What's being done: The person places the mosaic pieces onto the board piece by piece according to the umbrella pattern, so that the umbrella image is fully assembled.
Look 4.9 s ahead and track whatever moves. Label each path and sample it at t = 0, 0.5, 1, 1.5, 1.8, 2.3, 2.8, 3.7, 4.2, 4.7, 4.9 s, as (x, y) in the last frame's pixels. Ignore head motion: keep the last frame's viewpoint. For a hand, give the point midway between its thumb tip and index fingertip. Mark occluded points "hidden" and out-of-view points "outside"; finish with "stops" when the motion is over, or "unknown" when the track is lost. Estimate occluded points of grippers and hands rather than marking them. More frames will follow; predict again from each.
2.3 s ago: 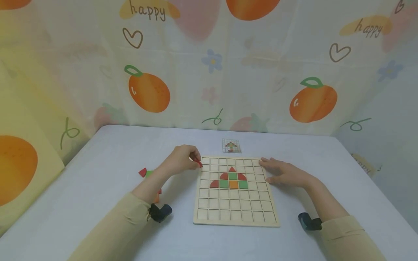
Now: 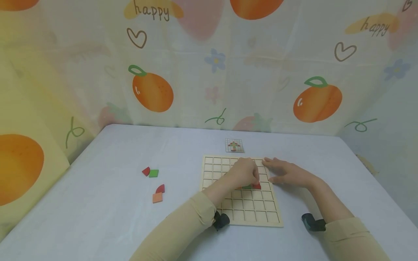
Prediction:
left hand: (253, 182) (254, 182) (255, 181) (245, 174) (231, 169) (201, 165) (171, 162) (154, 171) stops

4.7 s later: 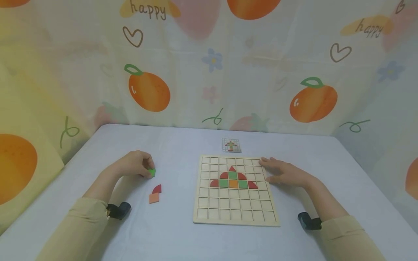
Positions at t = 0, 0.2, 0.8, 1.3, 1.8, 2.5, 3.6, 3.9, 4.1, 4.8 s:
green square tile: (151, 173) (151, 172) (154, 174) (174, 168) (200, 171) (224, 182) (234, 192) stops
left hand: (149, 173) (149, 173) (152, 173) (172, 167) (198, 169) (221, 178) (232, 189) stops

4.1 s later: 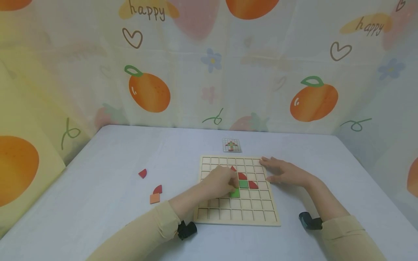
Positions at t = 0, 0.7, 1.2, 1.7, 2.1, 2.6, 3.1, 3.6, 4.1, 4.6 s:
orange square tile: (155, 198) (155, 198) (155, 198) (155, 198) (155, 198) (155, 199) (152, 196) (149, 195) (149, 193) (155, 187)
left hand: (233, 189) (232, 189) (215, 178) (171, 179) (151, 192) (148, 199) (148, 197) (147, 193) (146, 191) (151, 185)

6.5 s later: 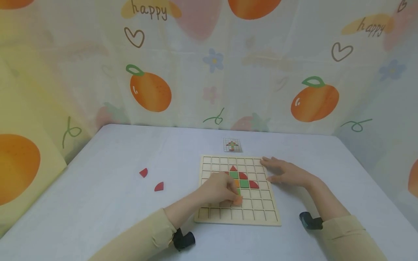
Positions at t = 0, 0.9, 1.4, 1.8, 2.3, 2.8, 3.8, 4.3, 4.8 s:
red quarter-circle tile: (159, 187) (159, 187) (159, 187) (159, 187) (159, 187) (159, 187) (160, 186) (161, 185) (166, 181)
left hand: (234, 197) (231, 200) (230, 198) (215, 186) (187, 177) (166, 176) (158, 187) (159, 186) (164, 181)

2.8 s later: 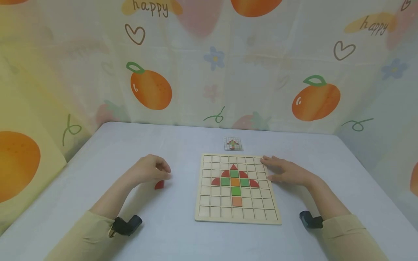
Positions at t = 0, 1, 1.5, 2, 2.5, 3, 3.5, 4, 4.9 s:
red quarter-circle tile: (159, 185) (161, 184) (162, 183) (167, 179) (188, 180) (216, 187) (238, 197) (239, 213) (237, 213)
left hand: (167, 175) (158, 185) (159, 184) (164, 180) (185, 181) (214, 188) (233, 196) (238, 207) (240, 208)

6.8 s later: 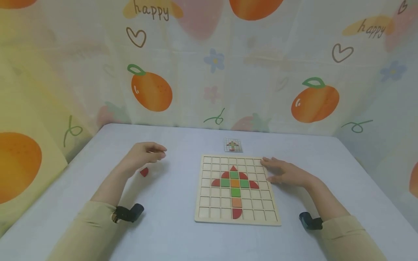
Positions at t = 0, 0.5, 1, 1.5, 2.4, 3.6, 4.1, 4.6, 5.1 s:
red quarter-circle tile: (144, 172) (144, 172) (145, 172) (146, 170) (148, 170) (177, 174) (209, 185) (225, 204) (228, 212)
left hand: (163, 153) (145, 160) (143, 168) (143, 172) (145, 172) (174, 172) (205, 185) (222, 199) (225, 208)

